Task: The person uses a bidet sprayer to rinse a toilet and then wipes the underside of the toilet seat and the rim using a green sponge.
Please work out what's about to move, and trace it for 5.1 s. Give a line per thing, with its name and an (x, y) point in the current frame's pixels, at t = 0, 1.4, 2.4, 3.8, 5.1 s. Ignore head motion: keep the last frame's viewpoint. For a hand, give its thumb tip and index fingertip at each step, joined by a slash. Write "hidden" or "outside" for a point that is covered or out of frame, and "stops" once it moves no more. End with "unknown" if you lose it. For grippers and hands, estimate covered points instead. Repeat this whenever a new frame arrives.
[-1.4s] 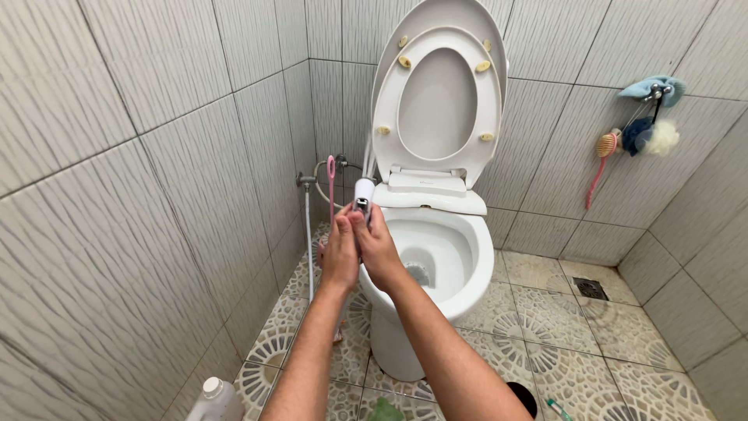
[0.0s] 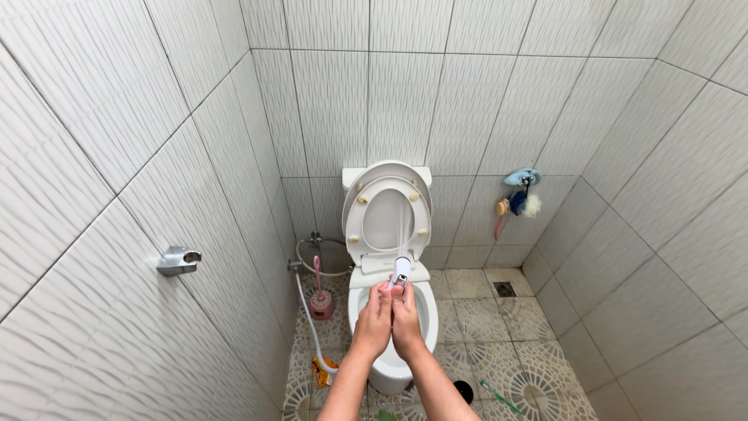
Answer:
white bidet sprayer with hose: (400, 278) (395, 370) (360, 410) outside outside
left hand: (386, 290)/(389, 283) (383, 390)/(384, 385) outside outside outside
right hand: (397, 288)/(391, 281) (393, 386)/(387, 380) (361, 419)/outside outside outside

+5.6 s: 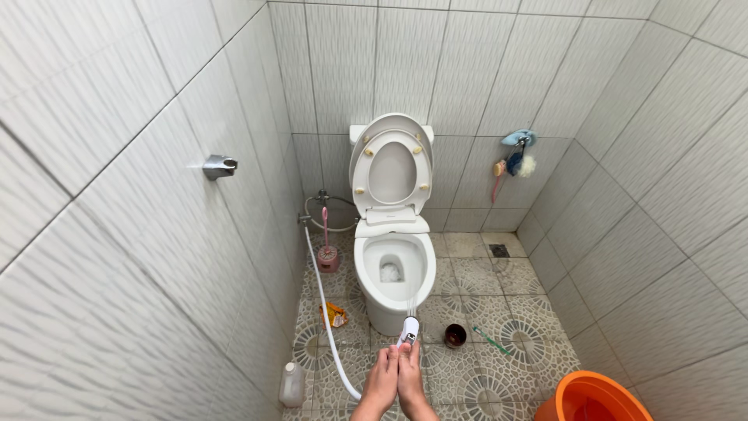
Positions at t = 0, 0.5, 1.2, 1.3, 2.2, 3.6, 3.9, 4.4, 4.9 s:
white bidet sprayer with hose: (408, 337) (387, 326) (373, 298) (370, 303) (385, 299) (373, 205) (374, 189) (390, 179) (395, 169)
left hand: (392, 348)/(395, 356) (371, 338)/(374, 343) (371, 306)/(369, 307) (367, 311)/(367, 313) (380, 314)/(385, 305) (375, 213)/(379, 213) (374, 189)/(379, 188) (389, 181)/(394, 191) (396, 169)/(399, 179)
right hand: (406, 345)/(408, 336) (382, 335)/(378, 336) (374, 306)/(367, 308) (371, 311)/(363, 312) (382, 312)/(380, 301) (378, 217)/(377, 204) (384, 191)/(377, 185) (395, 155)/(395, 152) (407, 148)/(400, 148)

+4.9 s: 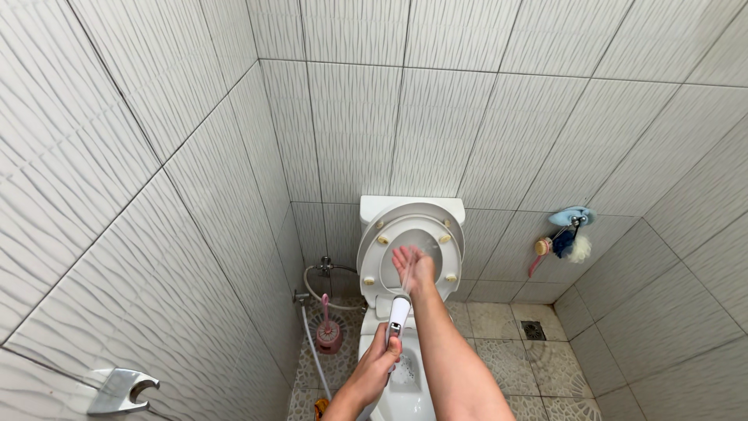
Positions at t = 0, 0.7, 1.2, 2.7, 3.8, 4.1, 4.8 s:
white bidet sprayer with hose: (396, 325) (403, 296) (415, 307) (402, 325) (440, 345) (441, 344) (441, 395)
white toilet seat ring: (409, 257) (409, 257) (409, 257) (419, 271) (419, 278) (419, 292) (402, 363)
left hand: (397, 335)/(403, 337) (408, 304)/(397, 290) (410, 336)/(409, 304) (393, 265)/(392, 253) (413, 248)/(402, 230) (411, 265)/(408, 266) (425, 415)/(422, 413)
right hand: (419, 247)/(410, 242) (407, 295)/(389, 297) (412, 311)/(403, 297) (403, 336)/(394, 320) (442, 356)/(436, 334) (442, 357)/(437, 335) (445, 414)/(432, 380)

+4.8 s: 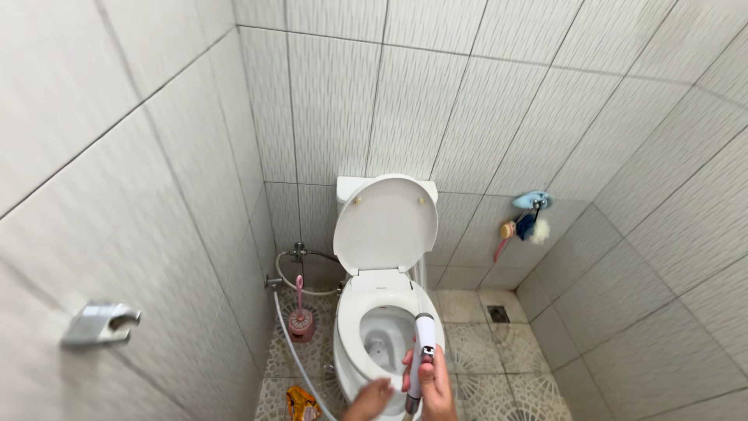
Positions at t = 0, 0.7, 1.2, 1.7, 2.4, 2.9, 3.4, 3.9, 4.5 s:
white bidet sprayer with hose: (424, 350) outside outside outside outside outside outside outside outside
left hand: (402, 385)/(398, 384) outside outside outside outside outside outside outside outside
right hand: (429, 365)/(415, 338) outside outside outside outside outside outside outside outside

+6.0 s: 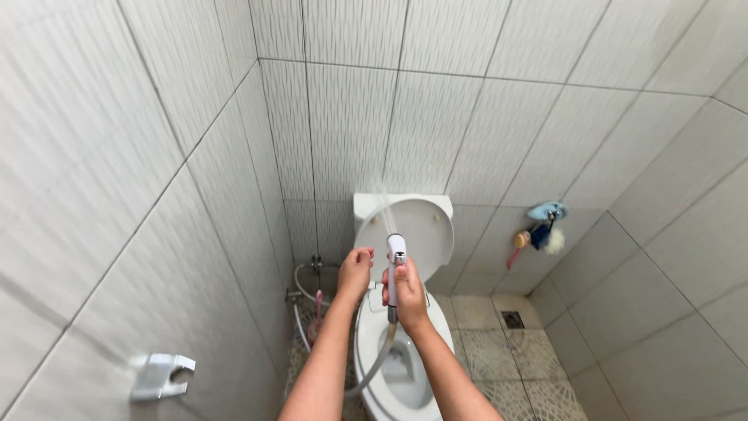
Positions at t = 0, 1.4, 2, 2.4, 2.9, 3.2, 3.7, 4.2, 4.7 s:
white bidet sprayer with hose: (396, 264) (428, 241) (406, 274) (386, 338) outside outside outside outside outside
white oval toilet lid: (406, 240) (412, 311) (400, 348) stops
left hand: (365, 250)/(370, 250) (418, 313)/(413, 318) (395, 267)/(405, 278) (373, 327)/(388, 340) outside outside outside outside outside
right hand: (402, 267)/(388, 260) (436, 235)/(424, 234) (416, 272)/(399, 271) (391, 348)/(380, 344) outside outside outside outside outside

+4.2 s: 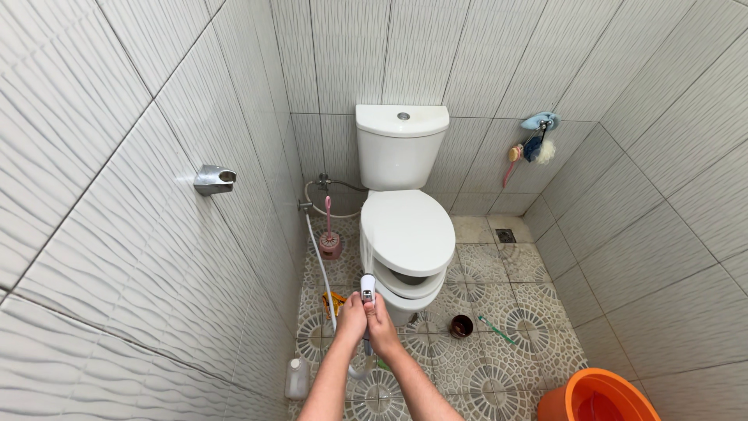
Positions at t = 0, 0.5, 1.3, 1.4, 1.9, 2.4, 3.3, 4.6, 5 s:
white bidet sprayer with hose: (367, 295) (406, 297) (376, 273) (376, 271) (382, 287) (413, 285) (431, 289) (434, 215) (421, 176)
white oval toilet lid: (408, 232) (408, 232) (408, 232) (408, 232) (408, 232) (408, 232) (392, 251) (408, 195) (413, 176)
left hand: (355, 293)/(366, 303) (392, 291)/(400, 300) (363, 273)/(373, 279) (363, 272)/(373, 277) (370, 285)/(379, 287) (391, 283)/(391, 282) (397, 293)/(382, 300) (399, 196)/(408, 203) (401, 152)/(408, 161)
right hand: (369, 301)/(364, 296) (405, 304)/(398, 297) (378, 280)/(373, 275) (378, 278)/(371, 274) (383, 290)/(376, 289) (417, 286)/(408, 289) (435, 288)/(426, 288) (439, 217)/(427, 218) (424, 176)/(414, 179)

